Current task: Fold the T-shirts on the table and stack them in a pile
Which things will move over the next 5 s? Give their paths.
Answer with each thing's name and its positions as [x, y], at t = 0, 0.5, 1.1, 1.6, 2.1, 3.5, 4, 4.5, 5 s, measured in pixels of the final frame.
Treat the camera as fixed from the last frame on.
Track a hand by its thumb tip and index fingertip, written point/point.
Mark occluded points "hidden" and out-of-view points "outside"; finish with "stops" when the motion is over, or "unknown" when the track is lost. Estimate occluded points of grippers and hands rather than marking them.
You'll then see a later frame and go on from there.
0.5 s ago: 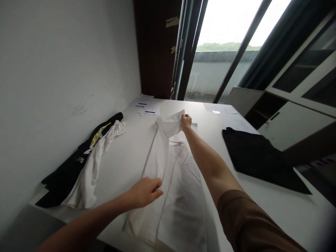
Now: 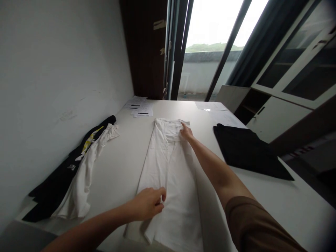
white T-shirt: [172, 178] [170, 172] [172, 168] [169, 167] [168, 166] [170, 161] [169, 158] [172, 162] [171, 162]
left hand: [160, 207]/[164, 203] [164, 184]/[168, 171] [159, 158]/[158, 148] [159, 158]/[158, 148] stops
right hand: [181, 129]/[182, 124] [185, 131]/[183, 128] [182, 133]/[182, 129] [166, 133]/[167, 128] [154, 131]/[153, 127] [161, 120]/[162, 119] [161, 118]/[163, 118] [172, 125]/[173, 124] [175, 123]/[176, 121]

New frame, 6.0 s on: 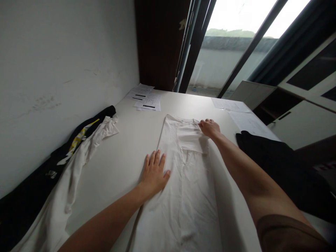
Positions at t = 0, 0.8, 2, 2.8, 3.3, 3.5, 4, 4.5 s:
left hand: [169, 171]/[165, 155] [168, 170]/[165, 155] [167, 171]/[165, 156] [167, 171]/[165, 156] [169, 175]/[172, 161] [175, 186]/[178, 169] [181, 197]/[182, 176] [192, 220]/[196, 194]
right hand: [198, 124]/[199, 124] [186, 135]/[186, 130] [202, 142]/[203, 134] [206, 146]/[201, 144] [187, 141]/[184, 135] [179, 144]/[179, 135] [183, 138]/[183, 131] [181, 141]/[180, 132]

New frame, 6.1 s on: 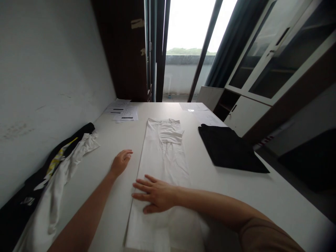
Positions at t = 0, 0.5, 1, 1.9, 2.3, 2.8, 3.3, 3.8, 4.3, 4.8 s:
white T-shirt: [163, 175] [163, 173] [163, 171] [162, 169] [162, 168] [162, 172] [163, 176] [165, 179] [167, 173] [179, 214]
left hand: [130, 155]/[133, 153] [142, 169]/[146, 158] [142, 166]/[145, 157] [136, 162]/[143, 156] [137, 163]/[142, 157] [156, 194]/[167, 192] [160, 201]/[170, 207] [131, 197]/[149, 191] [142, 215]/[154, 205] outside
right hand: [144, 214]/[133, 195] [149, 237]/[136, 223] outside/[133, 251] [139, 230]/[129, 209] [141, 237]/[130, 216] [180, 236]/[170, 212] [184, 250]/[180, 247] [202, 238]/[185, 224] [193, 212]/[182, 208] unknown

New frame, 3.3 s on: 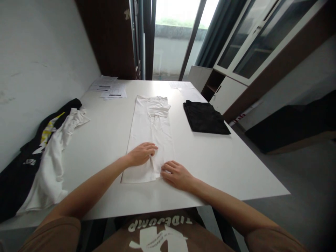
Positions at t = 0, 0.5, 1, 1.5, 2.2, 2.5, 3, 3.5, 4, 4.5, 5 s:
white T-shirt: [150, 136] [152, 138] [153, 132] [160, 150] [156, 134] [156, 132] [155, 134] [155, 135] [156, 135] [156, 133] [156, 130]
left hand: [148, 153]/[156, 157] [125, 153]/[140, 148] [134, 163]/[144, 156] [139, 185]/[146, 184] [140, 105]/[146, 111] [142, 108]/[143, 109] [139, 113]/[138, 107] [152, 118]/[149, 112] [139, 117]/[137, 111] [157, 131]/[157, 122] [171, 149]/[177, 138]
right hand: [164, 177]/[162, 176] [178, 171]/[167, 164] [172, 154]/[164, 154] unknown

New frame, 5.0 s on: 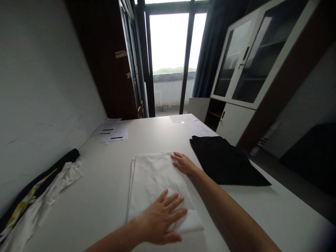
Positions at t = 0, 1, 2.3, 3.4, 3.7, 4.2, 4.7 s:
left hand: [183, 244]/[189, 212] [148, 191]/[148, 176] [147, 245]/[158, 217] outside/[162, 237] [145, 234]/[145, 240] [143, 227]/[136, 235] [143, 222]/[143, 228]
right hand: [173, 164]/[171, 157] [168, 176]/[166, 166] [175, 237]/[159, 228] [173, 230]/[174, 234] [173, 225]/[178, 227] [174, 225]/[175, 226] [173, 230]/[174, 229]

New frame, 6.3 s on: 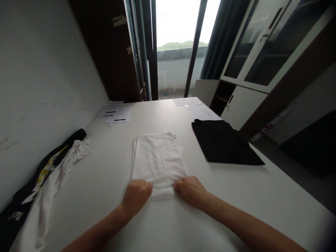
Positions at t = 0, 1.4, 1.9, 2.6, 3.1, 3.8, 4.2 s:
left hand: [153, 186]/[149, 192] [148, 180]/[146, 184] [147, 179]/[146, 183] [158, 196]/[151, 191] [158, 170]/[157, 167] [148, 145]/[146, 138] [147, 145]/[145, 138]
right hand: [176, 185]/[181, 192] [177, 181]/[180, 185] [174, 180]/[177, 183] [164, 192]/[169, 191] [163, 166]/[165, 167] [160, 154]/[160, 145] [159, 148]/[158, 140]

